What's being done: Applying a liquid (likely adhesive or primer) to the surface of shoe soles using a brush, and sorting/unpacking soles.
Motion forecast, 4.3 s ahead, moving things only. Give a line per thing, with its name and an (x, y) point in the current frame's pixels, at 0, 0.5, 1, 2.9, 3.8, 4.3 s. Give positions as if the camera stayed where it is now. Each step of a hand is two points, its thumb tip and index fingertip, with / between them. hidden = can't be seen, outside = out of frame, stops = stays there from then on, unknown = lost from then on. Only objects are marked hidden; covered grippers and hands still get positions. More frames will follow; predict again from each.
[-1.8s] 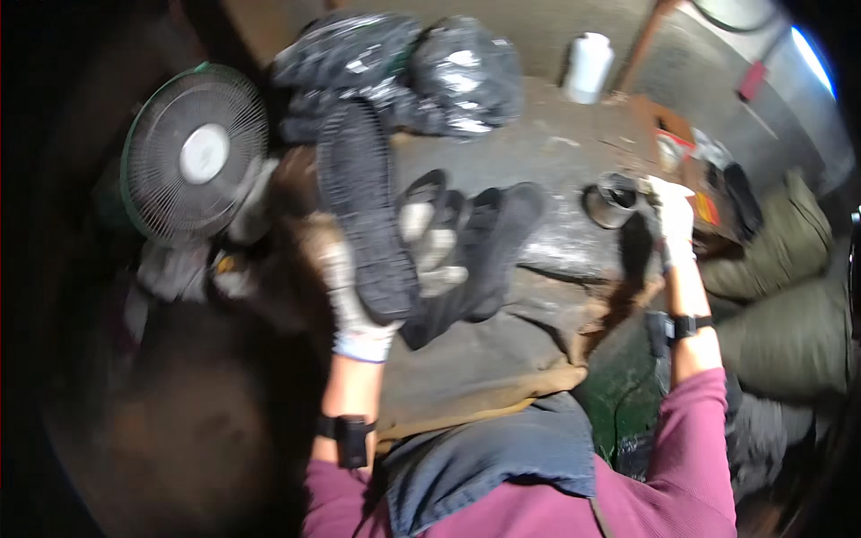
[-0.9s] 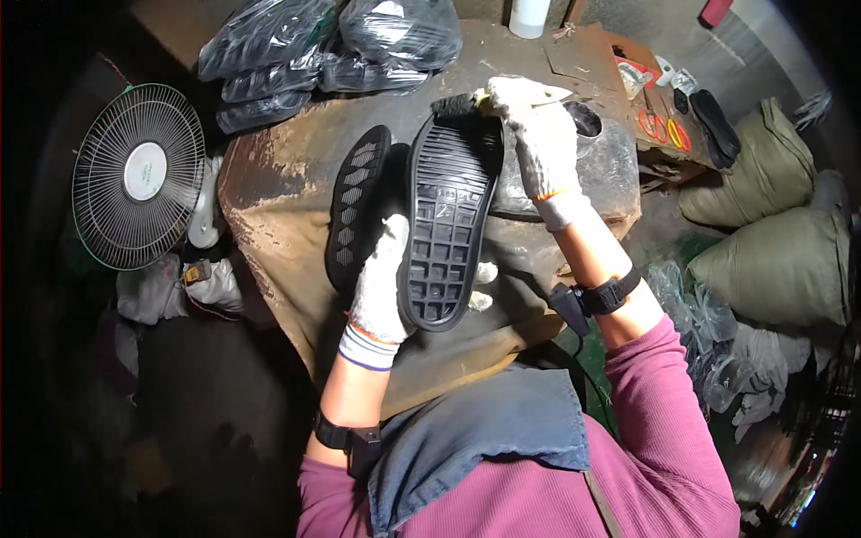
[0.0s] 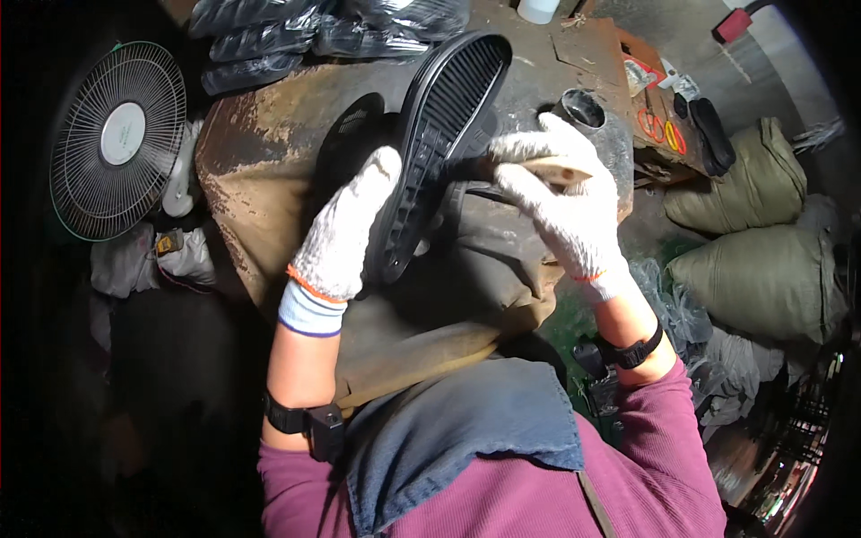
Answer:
wooden-handled brush: (495, 168) (519, 131) (528, 102) hidden hidden (657, 119)
black rubber shoe sole: (430, 151) (440, 185) (434, 193) (445, 221) hidden hidden
black rubber shoe sole: (350, 172) (350, 172) (350, 172) (350, 172) (350, 172) (350, 154)
left hand: (366, 168)/(422, 170) (374, 188)/(441, 198) (364, 182)/(451, 180) (442, 251)/(439, 222) (243, 517)/(219, 492) (381, 197)/(335, 153)
right hand: (501, 177)/(501, 165) (524, 141)/(521, 127) (518, 104)/(520, 95) (558, 105)/(536, 79) unknown

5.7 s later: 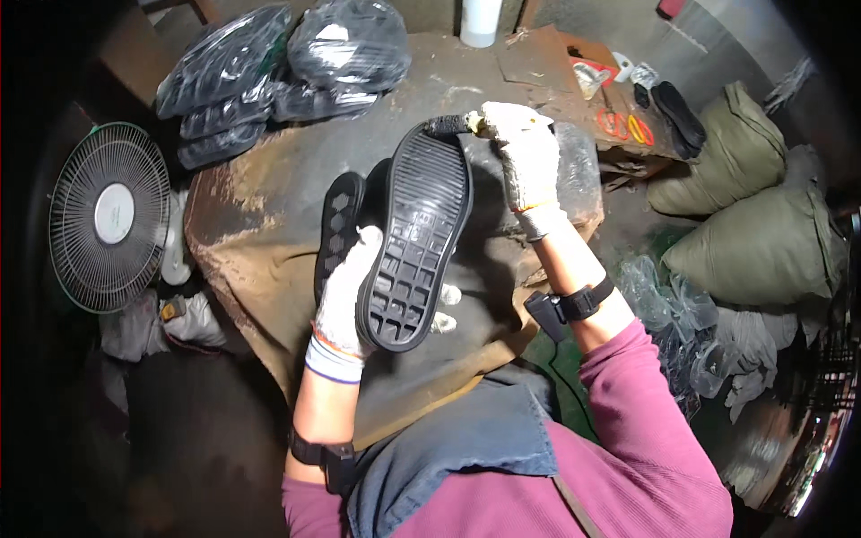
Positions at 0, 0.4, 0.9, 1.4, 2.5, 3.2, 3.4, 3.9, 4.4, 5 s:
wooden-handled brush: (475, 122) (397, 244) (412, 244) (446, 172) (427, 175) (366, 260) (355, 317) (350, 306) (382, 187) (310, 183)
black rubber shoe sole: (417, 235) (378, 228) (364, 217) (383, 227) (382, 264) (340, 250) (314, 238) (298, 204) (308, 396) hidden
left hand: (357, 226)/(431, 233) (336, 229)/(398, 212) (342, 236)/(362, 214) (356, 228)/(393, 230) (337, 253)/(410, 247) (313, 252)/(364, 223) (288, 245)/(342, 208) (299, 268)/(298, 224) (304, 365)/(347, 360) outside
right hand: (498, 123)/(488, 116) (417, 248)/(412, 222) (427, 247)/(418, 231) (447, 174)/(448, 160) (420, 187)/(414, 173) (386, 279)/(372, 261) (385, 330)/(362, 315) (359, 300)/(350, 282) (387, 180)/(381, 166) (321, 171)/(315, 155)

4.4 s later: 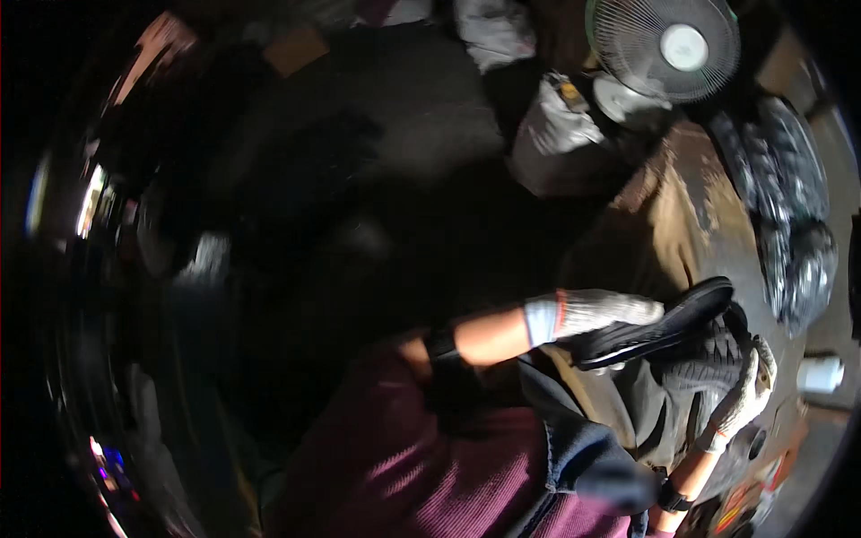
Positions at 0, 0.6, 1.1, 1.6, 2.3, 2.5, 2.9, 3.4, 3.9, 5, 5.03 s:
wooden-handled brush: (748, 347) (766, 306) (790, 439) (752, 431) (749, 458) (759, 472) (785, 383) (728, 372) (736, 393) (784, 385) (784, 385)
black rubber shoe sole: (702, 350) (702, 350) (702, 350) (717, 311) (731, 328) (778, 327) (767, 392) (755, 361) (758, 365) (758, 384) (757, 381)
left hand: (655, 307)/(649, 340) (243, 321)/(248, 275) (672, 300)/(688, 262) (682, 302)/(708, 260) (685, 324)/(707, 289) (735, 279)/(737, 308) (738, 325)/(734, 375) (724, 310)/(732, 353) (719, 326)/(716, 328) (729, 324)/(728, 374) (728, 323)/(727, 373)
right hand: (755, 353)/(759, 343) (779, 324)/(777, 305) (787, 447)/(795, 439) (749, 427)/(752, 428) (749, 473)/(752, 463) (757, 480)/(761, 478) (786, 402)/(791, 390) (727, 386)/(733, 378) (738, 400)/(743, 392) (779, 385)/(785, 384) (777, 386)/(783, 386)

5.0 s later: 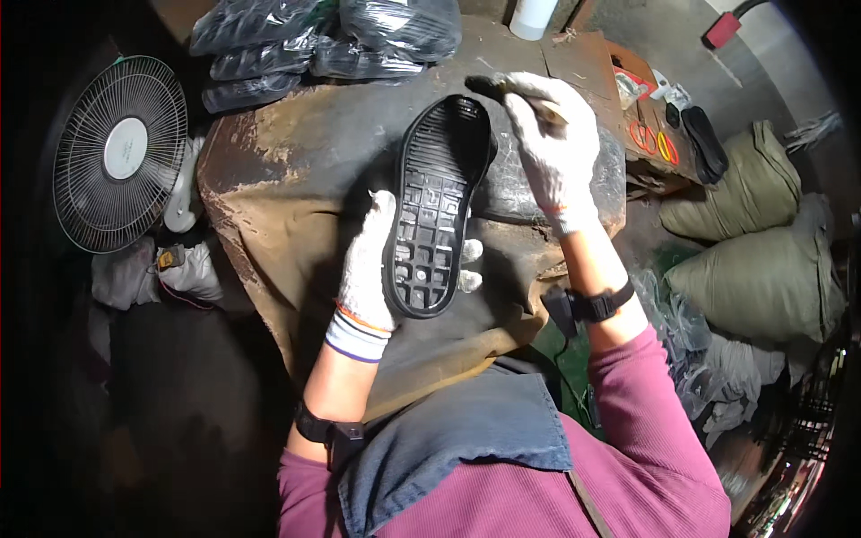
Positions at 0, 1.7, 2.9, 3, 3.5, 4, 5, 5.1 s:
wooden-handled brush: (511, 91) (399, 263) (464, 133) (434, 128) (396, 94) (495, 79) (597, 126) (622, 129)
black rubber shoe sole: (435, 206) (400, 190) (394, 232) (358, 273) outside hidden hidden hidden
black rubber shoe sole: (408, 219) (408, 219) (408, 219) (408, 219) (408, 219) (408, 219) (343, 188) (374, 174)
left hand: (375, 194)/(452, 194) (349, 205)/(404, 177) (388, 257)/(390, 231) (335, 296)/(361, 272) outside (335, 276)/(312, 234) (291, 208)/(367, 173) (321, 183)/(407, 162)
right hand: (507, 105)/(510, 94) (428, 283)/(407, 267) (461, 129)/(466, 117) (437, 125)/(442, 113) (423, 78)/(401, 73) (540, 96)/(524, 71) (599, 128)/(594, 118) (632, 133)/(628, 120)

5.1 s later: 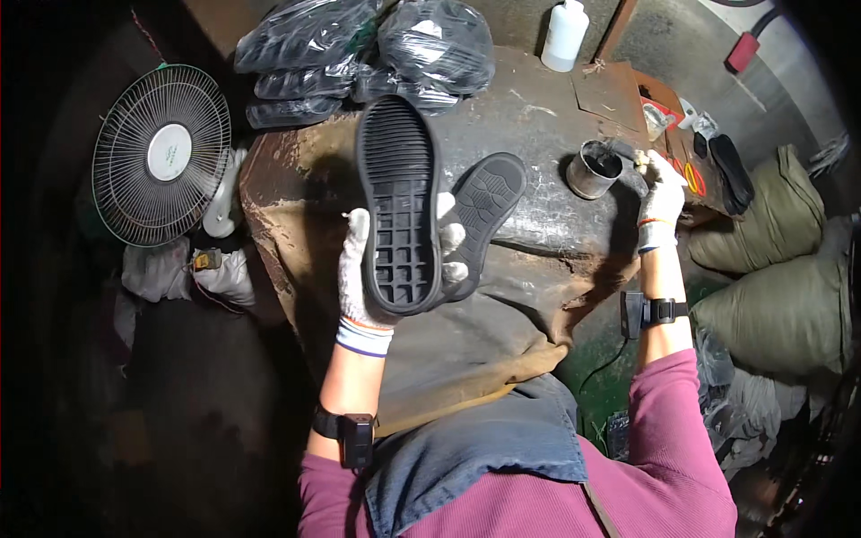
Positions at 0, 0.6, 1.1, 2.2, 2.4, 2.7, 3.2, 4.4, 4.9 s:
wooden-handled brush: (640, 159) (532, 158) (472, 300) (505, 171) (513, 178) (510, 163) (408, 298) (414, 186) (322, 179)
black rubber shoe sole: (401, 204) (486, 261) (445, 207) (449, 269) (449, 273) (441, 265) (391, 243) (331, 372) hidden
left hand: (352, 210)/(432, 194) (432, 228)/(504, 248) (407, 210)/(458, 205) (401, 248)/(476, 254) (401, 253)/(473, 258) (393, 247)/(465, 248) (367, 244)/(429, 218) (316, 351)/(368, 336) outside
right hand: (650, 162)/(645, 149) (545, 166)/(541, 147) (491, 294)/(485, 265) (500, 179)/(499, 163) (500, 190)/(498, 176) (496, 179)/(492, 165) (436, 311)/(421, 292) (423, 178)/(417, 160) (351, 166)/(333, 154)

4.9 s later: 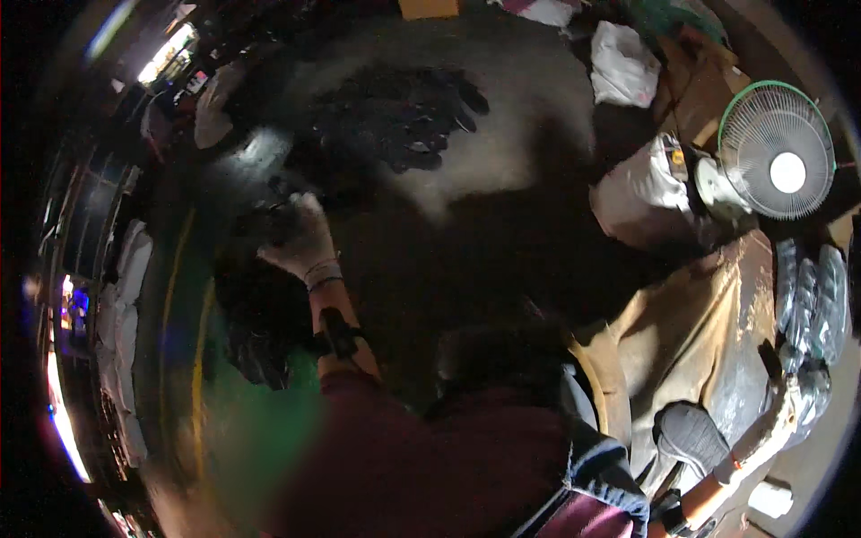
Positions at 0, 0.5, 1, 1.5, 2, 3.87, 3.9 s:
wooden-handled brush: (779, 377) (769, 459) outside (699, 528) (698, 535) (700, 478) (702, 481)
black rubber shoe sole: (697, 438) (697, 438) (685, 426) (688, 423) (706, 362) (702, 438) (701, 440)
left hand: (286, 231)/(307, 199) (684, 292)/(689, 299) (664, 435)/(708, 404) (680, 433)/(719, 406) (700, 400)/(721, 379) (730, 424)/(716, 438) (723, 431)/(714, 435)
right hand: (782, 404)/(786, 385) (758, 473)/(767, 459) outside (701, 524)/(698, 525) outside (695, 486)/(702, 481) (700, 488)/(706, 483)

